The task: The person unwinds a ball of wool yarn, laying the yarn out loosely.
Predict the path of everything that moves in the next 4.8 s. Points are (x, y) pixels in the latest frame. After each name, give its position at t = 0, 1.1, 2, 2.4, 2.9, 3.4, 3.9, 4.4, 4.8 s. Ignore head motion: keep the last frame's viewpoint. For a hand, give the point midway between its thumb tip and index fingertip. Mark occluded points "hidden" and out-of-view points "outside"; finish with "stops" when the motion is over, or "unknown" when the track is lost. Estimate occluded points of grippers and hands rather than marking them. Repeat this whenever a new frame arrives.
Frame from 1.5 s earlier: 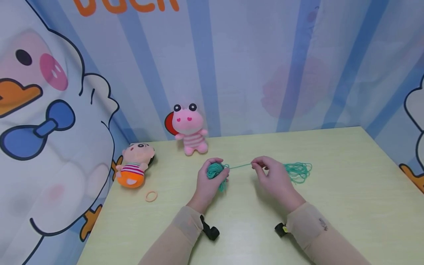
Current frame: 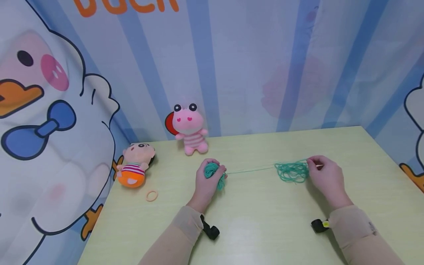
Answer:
right hand: (299, 158) (237, 169) (244, 164) (260, 157) (283, 152) (300, 154) (301, 163) (280, 159) (241, 166)

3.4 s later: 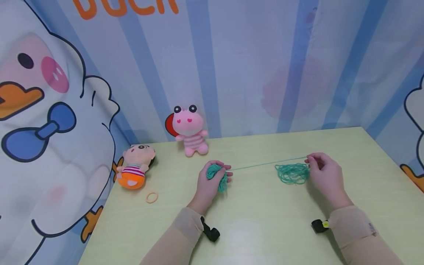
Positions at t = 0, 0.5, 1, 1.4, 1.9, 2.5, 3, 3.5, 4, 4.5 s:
right hand: (300, 155) (301, 164) (280, 160) (241, 167) (239, 169) (262, 155) (283, 153) (301, 155) (301, 165) (280, 161)

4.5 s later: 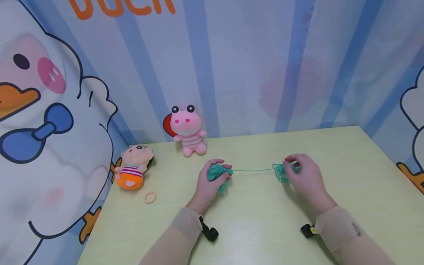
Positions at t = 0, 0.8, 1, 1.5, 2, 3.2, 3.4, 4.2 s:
right hand: (278, 160) (233, 171) (238, 165) (253, 155) (276, 151) (297, 164) (292, 159) (232, 170)

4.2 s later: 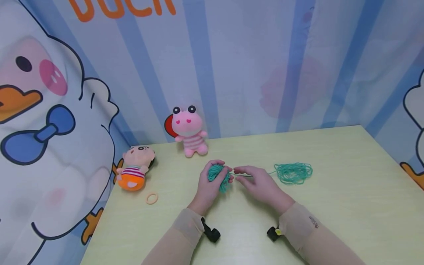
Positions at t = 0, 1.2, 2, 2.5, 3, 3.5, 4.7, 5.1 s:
right hand: (233, 170) (269, 157) (296, 156) (297, 164) (281, 160) (238, 171) (261, 155) (280, 151)

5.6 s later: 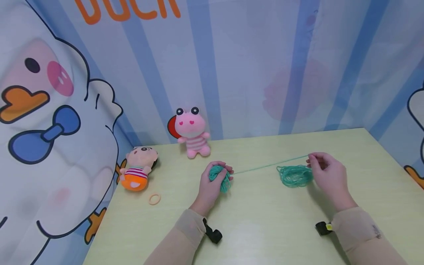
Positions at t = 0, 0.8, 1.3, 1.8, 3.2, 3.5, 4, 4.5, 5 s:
right hand: (301, 154) (296, 162) (246, 167) (238, 173) (292, 153) (302, 154) (303, 164) (280, 162) (238, 175)

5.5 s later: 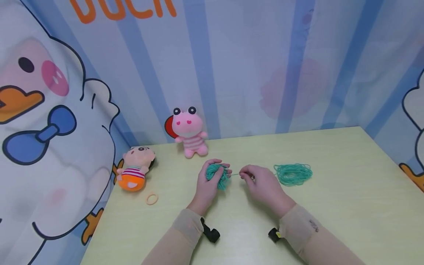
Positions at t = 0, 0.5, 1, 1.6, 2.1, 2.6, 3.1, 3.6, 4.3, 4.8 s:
loose green yarn loops: (293, 174) (293, 174) (293, 174) (293, 174) (293, 174) (291, 175) (285, 170) (279, 159) stops
right hand: (237, 171) (256, 159) (276, 154) (299, 153) (300, 163) (285, 170) (279, 169) (274, 157) (230, 170) (234, 168)

